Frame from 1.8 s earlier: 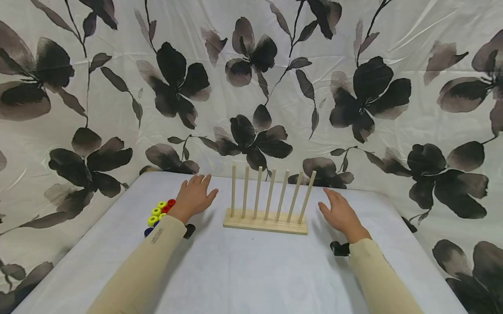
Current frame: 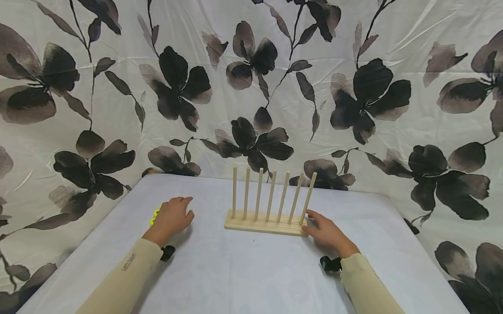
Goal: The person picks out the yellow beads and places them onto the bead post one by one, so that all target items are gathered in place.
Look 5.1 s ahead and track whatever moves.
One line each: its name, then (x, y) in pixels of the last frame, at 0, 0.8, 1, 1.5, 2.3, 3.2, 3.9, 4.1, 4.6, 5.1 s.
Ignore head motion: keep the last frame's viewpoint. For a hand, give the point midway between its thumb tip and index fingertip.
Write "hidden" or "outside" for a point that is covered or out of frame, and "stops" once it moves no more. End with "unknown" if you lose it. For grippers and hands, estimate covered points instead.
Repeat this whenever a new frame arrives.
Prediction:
yellow bead: hidden hidden hidden hidden (172, 227) (174, 225) (190, 213) (196, 208) (205, 201) (213, 188)
left hand: (185, 204) (177, 210) (174, 212) (170, 216) (163, 227) (170, 227) (187, 212) (191, 208) (201, 199) (209, 188)

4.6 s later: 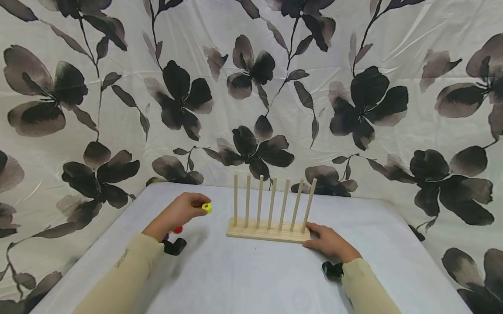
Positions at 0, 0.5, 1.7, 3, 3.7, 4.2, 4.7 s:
yellow bead: (207, 208) (214, 195) (235, 180) (261, 174) (274, 170) (285, 169) (295, 169)
left hand: (203, 206) (210, 194) (230, 180) (257, 173) (269, 170) (280, 169) (290, 169)

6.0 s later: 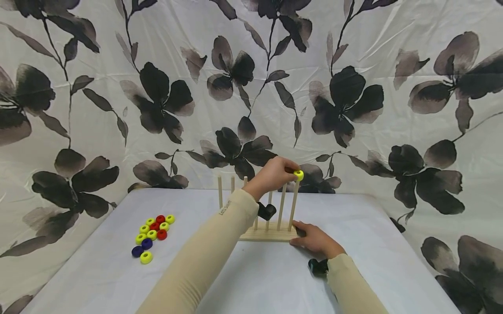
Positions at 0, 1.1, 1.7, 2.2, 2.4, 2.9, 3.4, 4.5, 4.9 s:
yellow bead: (299, 174) (289, 229) stops
left hand: (291, 173) (282, 174) (253, 171) (225, 171) (217, 172) (189, 186) (174, 203) (156, 243) (152, 248)

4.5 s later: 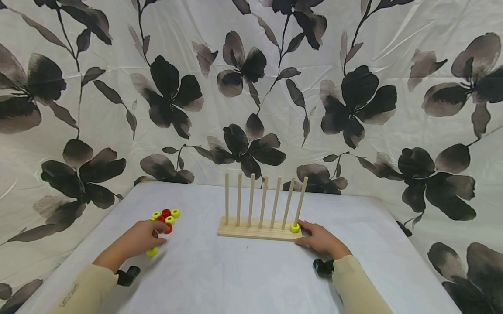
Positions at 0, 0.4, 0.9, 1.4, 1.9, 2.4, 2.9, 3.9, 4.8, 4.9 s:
yellow bead: (152, 250) (152, 250) (154, 249) (157, 249) (170, 241) (182, 233) (194, 224) (216, 210) (245, 201) (248, 199)
left hand: (162, 237) (159, 243) (154, 248) (155, 249) (169, 242) (180, 232) (191, 224) (212, 209) (240, 202) (243, 200)

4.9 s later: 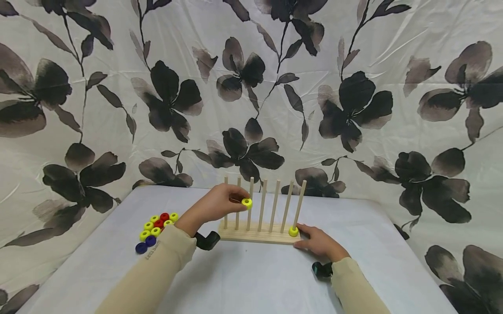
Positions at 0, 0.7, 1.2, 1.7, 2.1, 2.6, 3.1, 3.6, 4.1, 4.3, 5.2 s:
yellow bead: (247, 202) (266, 191) (280, 181) (292, 178) (298, 178) (304, 178) (305, 179) (294, 227) stops
left hand: (242, 203) (261, 192) (273, 181) (286, 177) (292, 177) (298, 177) (299, 179) (295, 181) (278, 176) (267, 174) (227, 173)

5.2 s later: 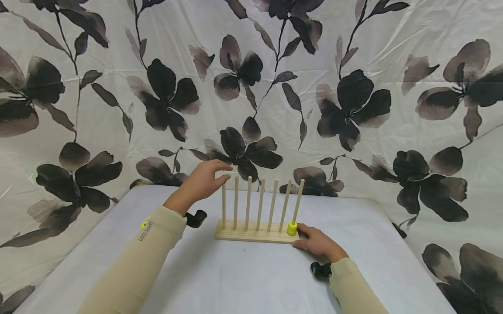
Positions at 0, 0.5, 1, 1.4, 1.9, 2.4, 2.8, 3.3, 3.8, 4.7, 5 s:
yellow bead: (141, 236) (141, 236) (141, 236) (141, 236) (141, 236) (142, 235) (143, 234) (142, 225) (149, 215) (170, 198) (179, 192)
left hand: (224, 173) (194, 182) (171, 199) (154, 216) (143, 229) (140, 234) (140, 234) (142, 227) (148, 214) (168, 196) (177, 190)

